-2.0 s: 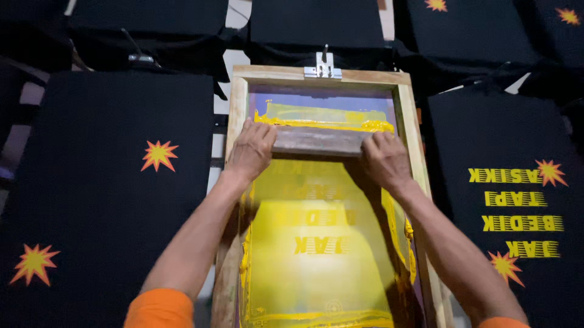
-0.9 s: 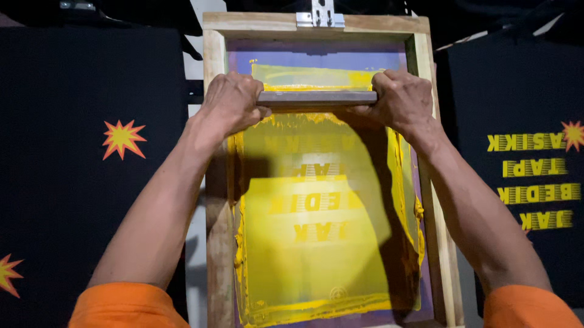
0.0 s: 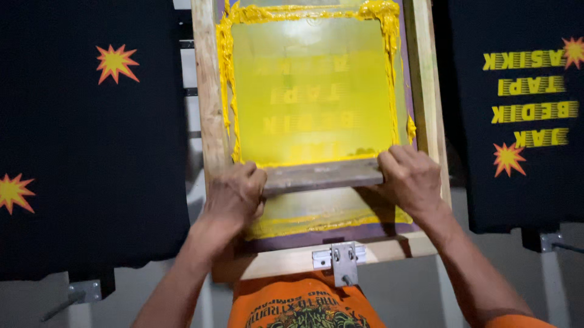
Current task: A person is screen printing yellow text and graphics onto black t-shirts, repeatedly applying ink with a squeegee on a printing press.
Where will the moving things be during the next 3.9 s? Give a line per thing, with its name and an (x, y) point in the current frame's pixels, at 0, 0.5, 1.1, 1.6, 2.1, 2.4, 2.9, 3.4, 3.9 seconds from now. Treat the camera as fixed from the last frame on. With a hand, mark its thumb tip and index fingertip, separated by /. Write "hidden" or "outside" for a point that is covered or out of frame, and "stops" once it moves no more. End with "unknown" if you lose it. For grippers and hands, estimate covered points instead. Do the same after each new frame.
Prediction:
wooden squeegee: (323, 176) (320, 221) (336, 208) (332, 201) (333, 209) (339, 238) (347, 245) (363, 250) (371, 217)
left hand: (259, 201)/(255, 192) (260, 243)/(263, 231) (225, 263)/(218, 249) (217, 263)/(210, 252) (230, 248)/(229, 240) (228, 241)/(228, 249) (221, 237)/(234, 247) (218, 241)/(230, 254) (213, 247)/(227, 262)
right hand: (374, 177)/(389, 176) (372, 219)/(371, 223) (358, 232)/(348, 212) (354, 214)/(351, 212) (346, 222)/(346, 218) (358, 248)/(359, 252) (367, 257)/(362, 254) (389, 260)/(375, 252) (377, 232)/(384, 215)

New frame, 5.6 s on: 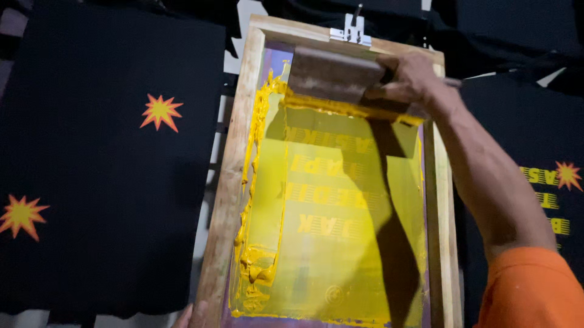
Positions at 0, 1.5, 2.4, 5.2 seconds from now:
wooden squeegee: (365, 82) (342, 253) (321, 289) (369, 96)
wooden screen printing frame with yellow ink: (339, 182) (324, 194) (332, 196) (336, 180)
left hand: (201, 309)/(214, 309) (213, 294)/(210, 320) (220, 298)/(223, 322) (191, 291)/(191, 291)
right hand: (371, 99)/(386, 84) (369, 271)/(399, 264) (349, 297)/(350, 287) (368, 116)/(384, 102)

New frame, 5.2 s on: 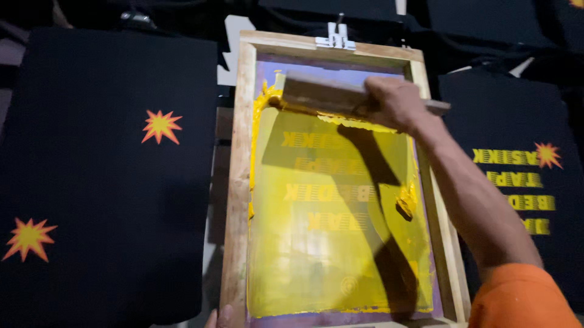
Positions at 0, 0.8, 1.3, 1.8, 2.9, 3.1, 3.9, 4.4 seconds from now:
wooden squeegee: (361, 98) (369, 240) outside outside stops
wooden screen printing frame with yellow ink: (336, 180) (329, 173) (322, 175) (325, 179) (384, 136) (347, 142) (327, 164) (322, 169)
left hand: (204, 307)/(203, 307) (224, 297)/(237, 305) (221, 295)/(232, 308) (218, 297)/(226, 311) outside/(232, 318) outside/(226, 315) (230, 311)/(226, 306) (228, 301)/(222, 304)
right hand: (361, 117)/(374, 103) (374, 256)/(394, 249) outside (461, 265)/(448, 280) (507, 306)/(515, 300) (501, 269)/(491, 286) (462, 265)/(468, 290) (450, 265)/(455, 285)

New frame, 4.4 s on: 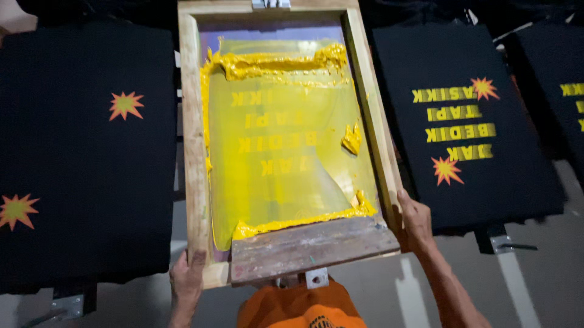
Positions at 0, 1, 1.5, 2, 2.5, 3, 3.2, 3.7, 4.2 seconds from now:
wooden squeegee: (312, 250) (312, 250) (312, 250) (309, 240) (305, 205) (304, 142) (292, 101) (285, 36) (273, 48)
wooden screen printing frame with yellow ink: (283, 135) (267, 141) (274, 137) (284, 132) stops
right hand: (403, 198)/(410, 217) (386, 205)/(383, 215) (389, 221)/(401, 213) (368, 244)/(363, 242) (361, 204)/(365, 200) (360, 160)/(360, 154) (351, 114)/(352, 109) (330, 49)/(336, 43) (322, 69)/(327, 63)

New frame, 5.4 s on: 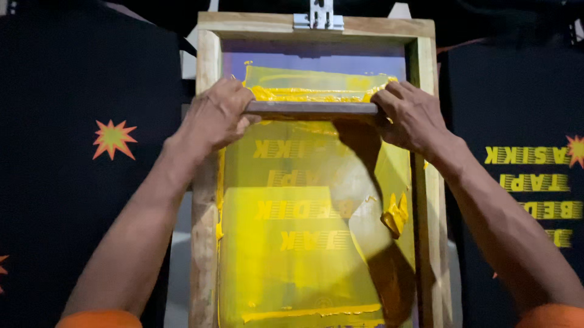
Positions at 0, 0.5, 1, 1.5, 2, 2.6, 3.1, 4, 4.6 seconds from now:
wooden squeegee: (312, 110) (310, 114) (315, 163) (325, 237) outside (311, 120) (309, 121) (310, 153) (313, 263)
left hand: (252, 127)/(246, 116) (244, 123)/(245, 126) (251, 170)/(252, 171) (259, 248)/(254, 246) outside (241, 142)/(248, 131) (239, 140)/(244, 133) (239, 164)/(243, 156) (241, 281)/(248, 279)
right hand: (378, 130)/(380, 116) (366, 131)/(380, 118) (376, 176)/(387, 169) (394, 250)/(401, 250) outside (371, 140)/(378, 136) (376, 141)/(379, 128) (351, 160)/(382, 152) (381, 271)/(387, 268)

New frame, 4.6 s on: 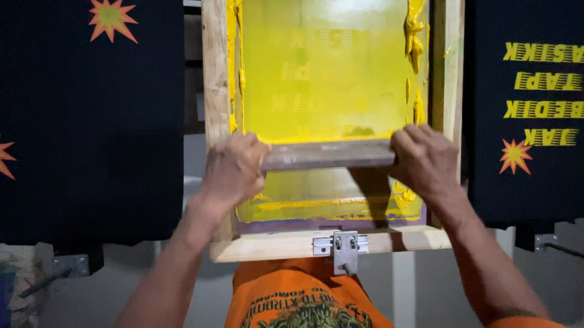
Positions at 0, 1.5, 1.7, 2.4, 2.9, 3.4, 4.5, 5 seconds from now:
wooden squeegee: (328, 154) (330, 15) outside (327, 12) (330, 104) (335, 225) (335, 35) outside
left hand: (257, 168)/(264, 166) (253, 36)/(256, 25) outside (249, 25)/(249, 20) (254, 119)/(258, 112) (262, 242)/(270, 234) (255, 50)/(263, 42) (260, 8)/(264, 4)
right hand: (394, 164)/(402, 156) (400, 34)/(407, 23) (391, 10)/outside (374, 33)/(403, 10) (382, 111)/(406, 103) (399, 215)/(403, 220) (401, 53)/(407, 47) (377, 12)/outside

